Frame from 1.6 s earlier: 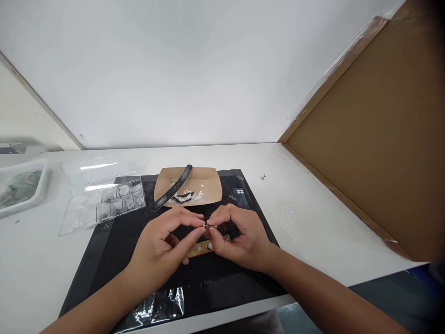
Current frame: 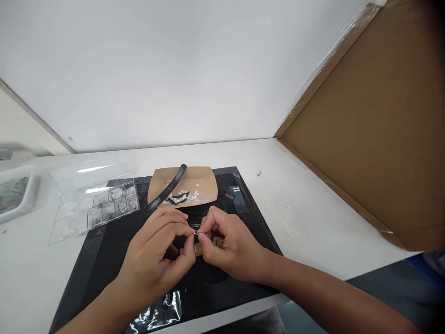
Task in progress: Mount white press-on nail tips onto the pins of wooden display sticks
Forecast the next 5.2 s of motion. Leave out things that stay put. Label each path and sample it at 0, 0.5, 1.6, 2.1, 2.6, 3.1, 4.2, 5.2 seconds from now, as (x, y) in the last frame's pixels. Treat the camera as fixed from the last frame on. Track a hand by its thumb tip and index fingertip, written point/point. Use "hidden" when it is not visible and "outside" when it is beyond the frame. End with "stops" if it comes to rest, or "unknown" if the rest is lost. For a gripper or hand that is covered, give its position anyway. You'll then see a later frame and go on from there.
left hand: (189, 236)/(195, 236) (190, 235)/(195, 235) (192, 233)/(193, 240) (190, 236)/(195, 240) (189, 237)/(195, 237) (194, 241)/(201, 247) (189, 231)/(193, 228) (190, 233)/(197, 231)
right hand: (199, 242)/(205, 238) (199, 237)/(207, 235) (196, 242)/(204, 238) (196, 240)/(205, 238) (199, 238)/(204, 236) (203, 238)/(201, 240) (201, 231)/(198, 234) (203, 231)/(204, 242)

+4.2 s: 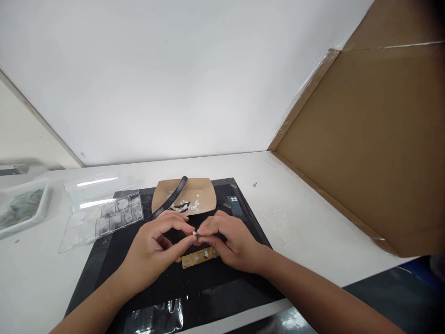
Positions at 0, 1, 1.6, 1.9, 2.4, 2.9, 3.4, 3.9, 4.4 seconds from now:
left hand: (191, 236)/(195, 233) (192, 238)/(198, 236) (196, 233)/(195, 233) (196, 234)/(195, 236) (195, 240)/(196, 240) (193, 241)/(200, 236) (193, 238)/(198, 237) (194, 239)/(195, 240) (195, 241)/(195, 244)
right hand: (201, 236)/(199, 238) (204, 236)/(205, 246) (203, 235)/(204, 242) (201, 236)/(203, 243) (199, 243)/(199, 236) (203, 238)/(203, 238) (205, 232)/(207, 239) (202, 236)/(210, 249) (203, 237)/(213, 252)

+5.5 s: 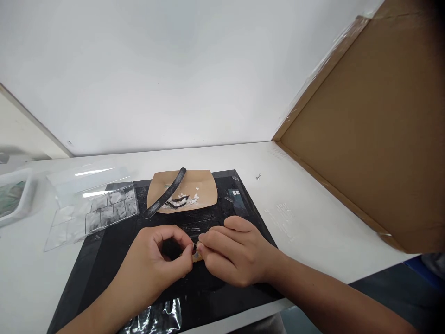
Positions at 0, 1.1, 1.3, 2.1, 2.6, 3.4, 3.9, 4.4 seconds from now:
white nail tip on metal pin holder: (195, 247) (196, 247) (196, 248) (197, 246) (199, 241) (193, 237) (199, 247) (191, 260)
left hand: (194, 252)/(192, 255) (194, 250)/(191, 256) (193, 251)/(190, 256) (196, 249)/(191, 255) (196, 241)/(194, 250) (188, 232)/(190, 238) (176, 243)/(197, 208) (187, 261)/(184, 257)
right hand: (204, 244)/(219, 262) (204, 246)/(220, 264) (205, 246)/(222, 264) (203, 242)/(219, 259) (206, 235)/(209, 245) (199, 238)/(198, 237) (204, 248)/(202, 247) (199, 257)/(200, 258)

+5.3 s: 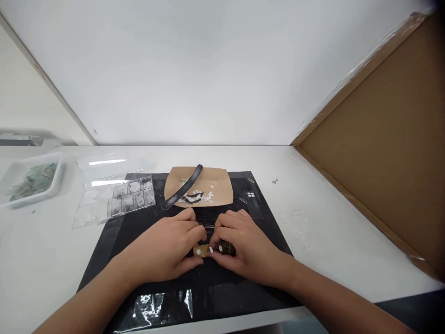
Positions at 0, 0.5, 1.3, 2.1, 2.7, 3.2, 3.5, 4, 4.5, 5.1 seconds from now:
white nail tip on metal pin holder: (220, 249) (220, 249) (234, 229) (224, 237) (223, 238) (220, 233) (220, 228) (220, 227) (219, 231) (219, 239)
left hand: (199, 257)/(199, 248) (199, 258)/(198, 248) (203, 264)/(199, 243) (212, 242)/(223, 242) (211, 239)/(222, 241) (209, 230)/(217, 230) (209, 230)/(217, 224) (207, 228)/(216, 225) (210, 234)/(218, 233) (212, 235)/(218, 239)
right hand: (213, 250)/(216, 250) (218, 255)/(224, 249) (231, 231)/(228, 230) (218, 241)/(217, 245) (222, 241)/(220, 245) (221, 246)/(217, 237) (222, 234)/(217, 234) (225, 233)/(221, 229) (226, 230)/(224, 236) (228, 240)/(228, 245)

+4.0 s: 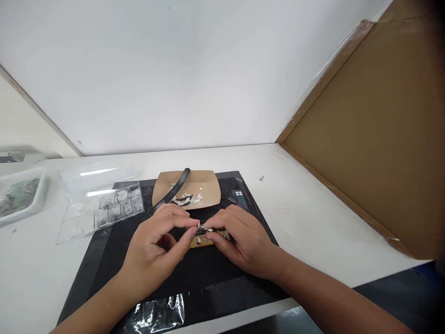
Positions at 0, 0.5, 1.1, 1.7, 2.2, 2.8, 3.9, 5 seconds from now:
white nail tip on metal pin holder: (204, 228) (204, 232) (204, 240) (203, 241) (203, 243) (204, 238) (206, 238) (205, 245)
left hand: (192, 230)/(200, 226) (195, 236)/(202, 234) (197, 237)/(202, 240) (197, 244)/(201, 246) (196, 244)/(202, 248) (197, 242)/(207, 240) (199, 241)/(206, 241) (200, 246)/(204, 245)
right hand: (209, 233)/(206, 230) (211, 231)/(209, 236) (213, 240)/(213, 245) (211, 249)/(217, 253) (210, 252)/(217, 253) (208, 243)/(209, 248) (209, 240)/(207, 242) (208, 242)/(204, 246)

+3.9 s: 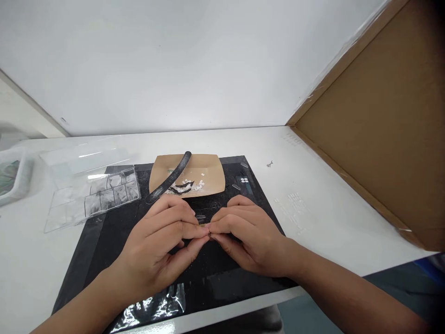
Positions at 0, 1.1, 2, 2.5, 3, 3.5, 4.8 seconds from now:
left hand: (202, 234)/(210, 236) (203, 241)/(208, 241) (198, 234)/(203, 230) (202, 246)/(208, 238) (197, 236)/(206, 233) (196, 232)/(213, 225) (200, 224)/(210, 225)
right hand: (213, 233)/(210, 236) (212, 236)/(208, 240) (209, 237)/(211, 232) (210, 230)/(216, 235) (203, 255)/(209, 235) (217, 231)/(220, 235) (211, 227)/(218, 236)

